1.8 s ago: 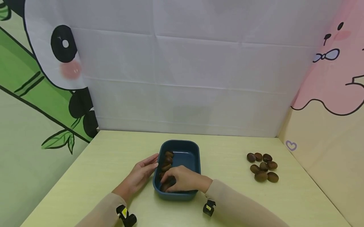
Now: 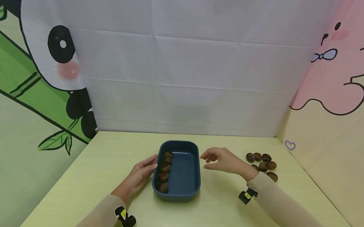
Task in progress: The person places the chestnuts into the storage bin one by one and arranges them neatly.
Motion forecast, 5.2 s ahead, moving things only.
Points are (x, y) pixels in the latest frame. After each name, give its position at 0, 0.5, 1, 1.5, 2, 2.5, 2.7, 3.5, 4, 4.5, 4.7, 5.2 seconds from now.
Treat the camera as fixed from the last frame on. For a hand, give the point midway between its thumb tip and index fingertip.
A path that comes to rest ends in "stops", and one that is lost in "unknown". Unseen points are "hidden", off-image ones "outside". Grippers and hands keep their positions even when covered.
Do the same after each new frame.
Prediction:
brown chestnut: (260, 177) (260, 177) (260, 177) (260, 176) (258, 174) (239, 162) (228, 158) (192, 150) (179, 154) stops
right hand: (197, 163) (230, 163) (252, 172) (252, 175) (249, 173) (232, 161) (220, 157) (185, 150) (173, 153) stops

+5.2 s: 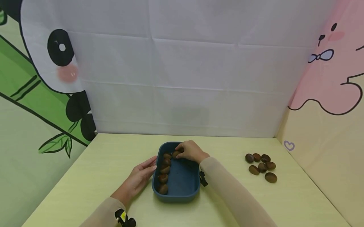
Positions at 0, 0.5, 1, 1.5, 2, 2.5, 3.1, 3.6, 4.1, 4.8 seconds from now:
brown chestnut: (254, 170) (254, 170) (254, 170) (254, 170) (254, 170) (253, 170) (246, 163) (222, 154) (196, 153) (177, 160)
right hand: (171, 153) (171, 152) (175, 147) (208, 152) (241, 164) (246, 169) (238, 161) (216, 154) (190, 153) (170, 160)

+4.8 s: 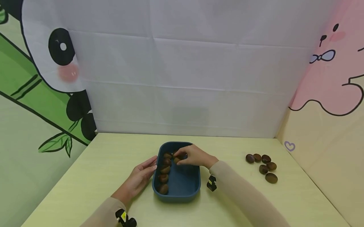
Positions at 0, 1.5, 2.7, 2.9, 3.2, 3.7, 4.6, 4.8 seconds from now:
dark brown chestnut: (250, 158) (250, 158) (250, 158) (250, 158) (249, 158) (249, 157) (226, 154) (219, 153)
right hand: (171, 160) (170, 158) (232, 152) (240, 155) (242, 158) (241, 158) (220, 154) (212, 153)

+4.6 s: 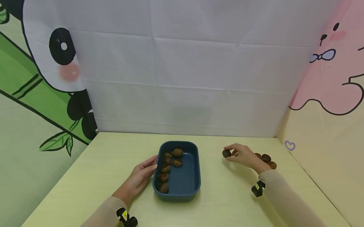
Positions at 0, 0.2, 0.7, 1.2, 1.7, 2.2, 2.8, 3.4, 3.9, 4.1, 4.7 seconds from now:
dark brown chestnut: (226, 153) (219, 152) (195, 154) (177, 166) (175, 168) stops
right hand: (220, 154) (212, 153) (189, 155) (171, 167) (169, 168) (169, 168) (169, 164) (190, 156) (234, 157) (253, 166) (264, 175)

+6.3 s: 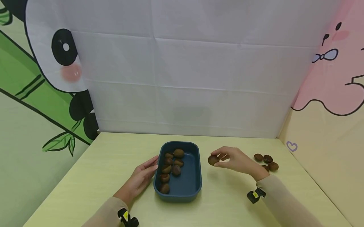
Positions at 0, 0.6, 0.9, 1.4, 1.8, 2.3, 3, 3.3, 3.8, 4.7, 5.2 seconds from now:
brown chestnut: (214, 160) (182, 172) (177, 177) stops
right hand: (208, 160) (177, 171) (171, 175) (171, 178) (170, 178) (170, 176) (186, 165) (205, 160) (241, 162) (256, 169) (254, 169)

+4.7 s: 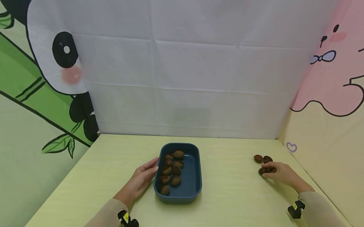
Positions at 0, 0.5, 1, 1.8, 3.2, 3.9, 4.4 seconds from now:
dark brown chestnut: (263, 172) (261, 172) (247, 165) (201, 165) (175, 190) stops
right hand: (256, 170) (253, 170) (240, 165) (195, 166) (171, 189) (170, 186) (186, 171)

